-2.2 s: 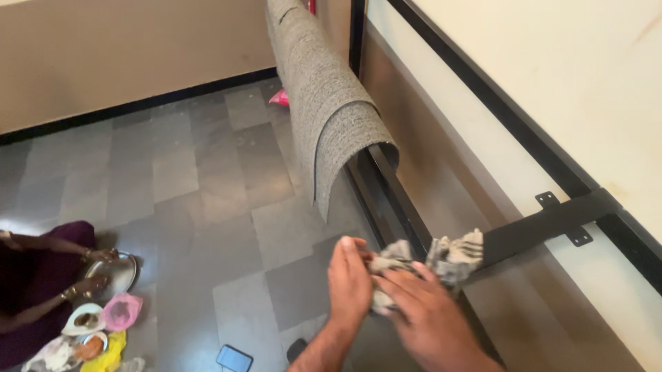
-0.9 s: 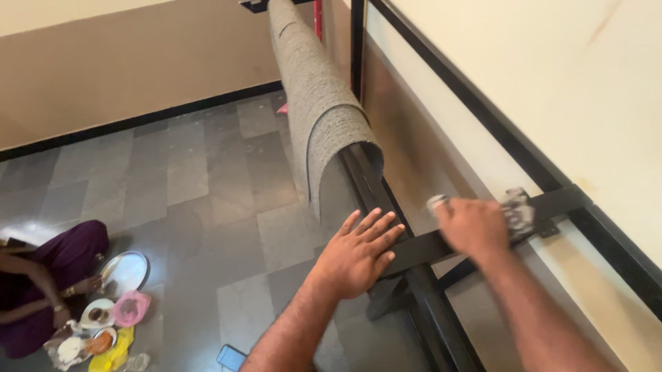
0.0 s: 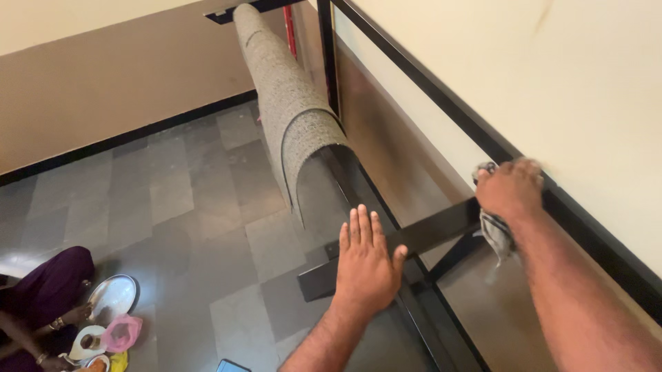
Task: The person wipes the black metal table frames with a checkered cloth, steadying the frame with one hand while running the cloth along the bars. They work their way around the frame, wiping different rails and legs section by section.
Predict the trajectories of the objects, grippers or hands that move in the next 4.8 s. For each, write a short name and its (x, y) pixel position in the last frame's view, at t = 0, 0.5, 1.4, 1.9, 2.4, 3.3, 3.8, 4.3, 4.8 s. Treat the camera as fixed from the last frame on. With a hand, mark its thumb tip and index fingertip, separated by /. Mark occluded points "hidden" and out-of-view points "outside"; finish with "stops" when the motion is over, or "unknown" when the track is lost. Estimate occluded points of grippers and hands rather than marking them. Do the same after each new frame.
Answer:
black and white checkered cloth: (494, 215) (464, 199) (400, 299) (340, 241) (312, 184) (241, 60) (200, 28) outside (223, 0)
left hand: (401, 246)/(370, 213) (369, 241)/(372, 215) (356, 233)/(365, 217) (330, 223)/(336, 208) (212, 160)/(235, 162) (182, 32)/(185, 32) outside (186, 4)/outside (227, 32)/(226, 13)
right hand: (482, 171)/(508, 166) (456, 209)/(446, 199) (399, 310)/(396, 300) (335, 186)/(337, 173) (357, 158)/(356, 160) (288, 64)/(294, 62) (232, 20)/(238, 35) outside (221, 5)/(228, 2)

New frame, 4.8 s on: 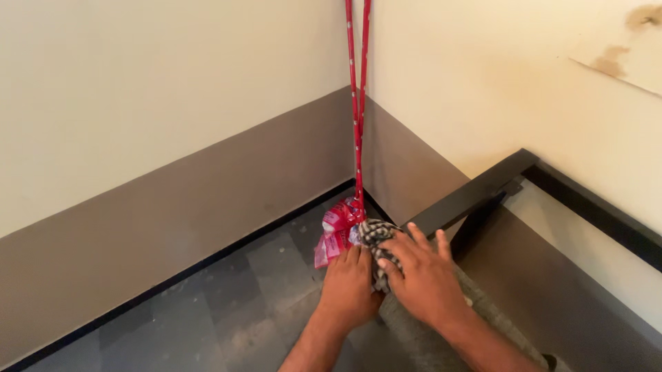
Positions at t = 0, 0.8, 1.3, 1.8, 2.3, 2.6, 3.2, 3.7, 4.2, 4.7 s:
black and white checkered cloth: (381, 244) (414, 222) (491, 162) (497, 155) (507, 155) (568, 178) (592, 191) (414, 222) (422, 218) (394, 289)
left hand: (381, 292)/(370, 248) (373, 300)/(371, 237) (434, 274)/(427, 230) (461, 252)/(452, 206) (456, 250)/(454, 204) (454, 250)/(454, 205) (450, 245)/(455, 204) (401, 201)/(404, 193) (387, 258)/(396, 252) (376, 251)/(404, 263)
right hand: (382, 261)/(387, 243) (397, 245)/(404, 228) (479, 169)/(494, 160) (489, 164)/(499, 154) (502, 165)/(510, 158) (558, 189)/(570, 184) (581, 195)/(590, 191) (422, 232)/(421, 224) (419, 229)/(425, 216) (349, 302)/(362, 283)

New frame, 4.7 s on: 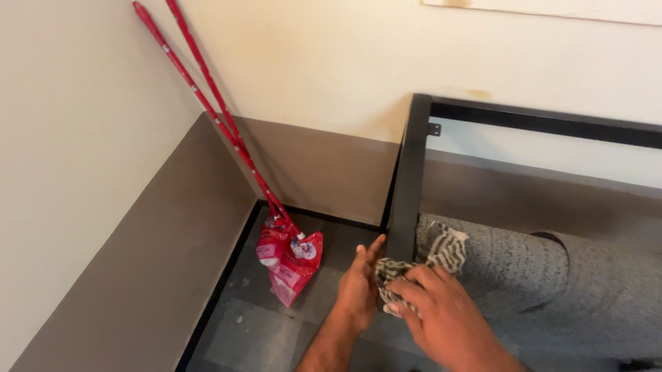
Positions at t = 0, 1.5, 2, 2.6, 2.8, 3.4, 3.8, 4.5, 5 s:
black and white checkered cloth: (419, 267) (383, 248) (422, 222) (419, 178) (425, 199) (438, 139) (447, 118) (460, 152) (440, 218)
left hand: (361, 247)/(385, 238) (374, 254)/(393, 243) (416, 226)/(410, 202) (409, 180)/(403, 165) (413, 200)/(410, 194) (428, 142)/(429, 142) (442, 119)/(435, 106) (463, 139)/(468, 131) (437, 215)/(456, 209)
right hand: (394, 311)/(388, 284) (396, 254)/(398, 238) (431, 250)/(446, 232) (420, 245)/(436, 222) (429, 221)/(442, 206) (432, 221)/(448, 204) (431, 224)/(449, 208) (431, 225)/(445, 207) (445, 226)/(467, 207)

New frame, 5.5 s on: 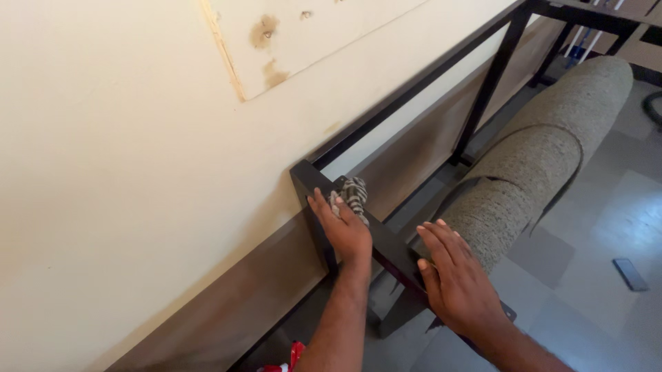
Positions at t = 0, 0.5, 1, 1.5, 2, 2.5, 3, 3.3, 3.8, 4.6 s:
black and white checkered cloth: (352, 198) (378, 247) (419, 256) (485, 303) (445, 285) (393, 246) (342, 200) (328, 183) (354, 177) (323, 175)
left hand: (337, 197)/(314, 187) (372, 266)/(373, 255) (399, 266)/(387, 245) (462, 284)/(447, 274) (441, 330)/(421, 301) (404, 284)/(378, 260) (346, 233)/(334, 215) (311, 177)/(305, 162) (322, 162)/(320, 144) (305, 152)/(307, 143)
right hand: (421, 262)/(423, 228) (429, 257)/(430, 224) (453, 252)/(453, 224) (522, 268)/(506, 262) (462, 337)/(443, 288) (415, 297)/(389, 250) (357, 241)/(338, 204) (329, 215)/(324, 177) (365, 163)/(373, 148) (329, 157)/(323, 144)

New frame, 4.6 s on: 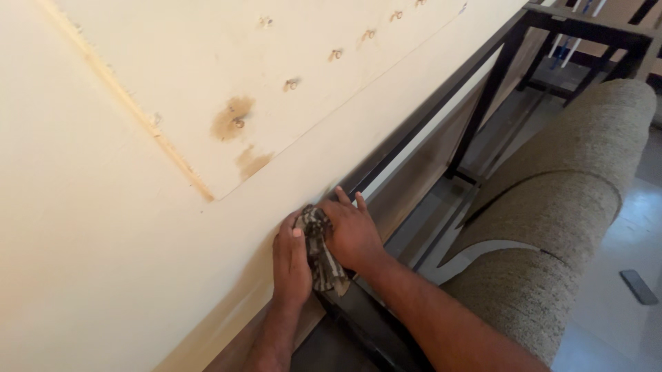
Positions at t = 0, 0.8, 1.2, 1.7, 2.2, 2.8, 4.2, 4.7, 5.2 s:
black and white checkered cloth: (321, 248) (372, 345) (330, 294) (335, 283) (343, 286) (347, 304) (591, 314) (551, 273) (565, 234)
left hand: (297, 229)/(298, 210) (302, 232)/(302, 214) (311, 240)/(310, 219) (310, 243)/(311, 219) (309, 246)/(311, 222) (308, 244)/(312, 221) (540, 317)/(514, 287) (524, 314)/(497, 286) (548, 285)/(523, 249)
right hand: (326, 225)/(318, 208) (395, 336)/(364, 298) (342, 267)/(334, 243) (343, 270)/(356, 254) (343, 276)/(355, 249) (362, 295)/(343, 262) (630, 324)/(624, 289) (568, 286)/(558, 249) (586, 252)/(575, 215)

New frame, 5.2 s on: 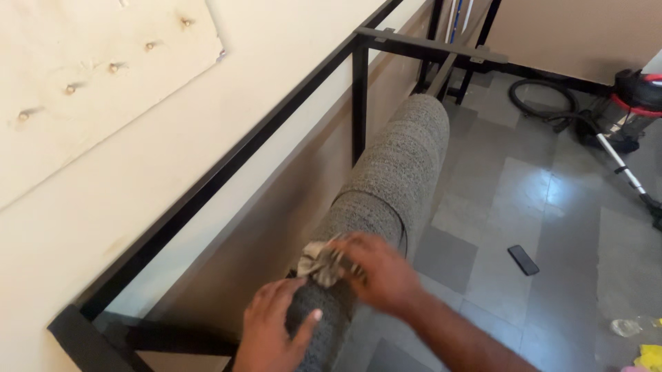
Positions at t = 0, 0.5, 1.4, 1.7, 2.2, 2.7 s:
black and white checkered cloth: (326, 262) (349, 221) (440, 118) (423, 115) (443, 66) (438, 59)
left hand: (314, 315)/(299, 281) (355, 257)/(337, 229) (392, 172)/(375, 167) (430, 108)/(409, 105) (436, 97)/(423, 83) (455, 98)/(436, 70)
right hand: (345, 277)/(334, 242) (360, 232)/(353, 201) (442, 116)/(443, 107) (434, 101)/(418, 102) (452, 63)/(452, 52) (445, 58)/(442, 49)

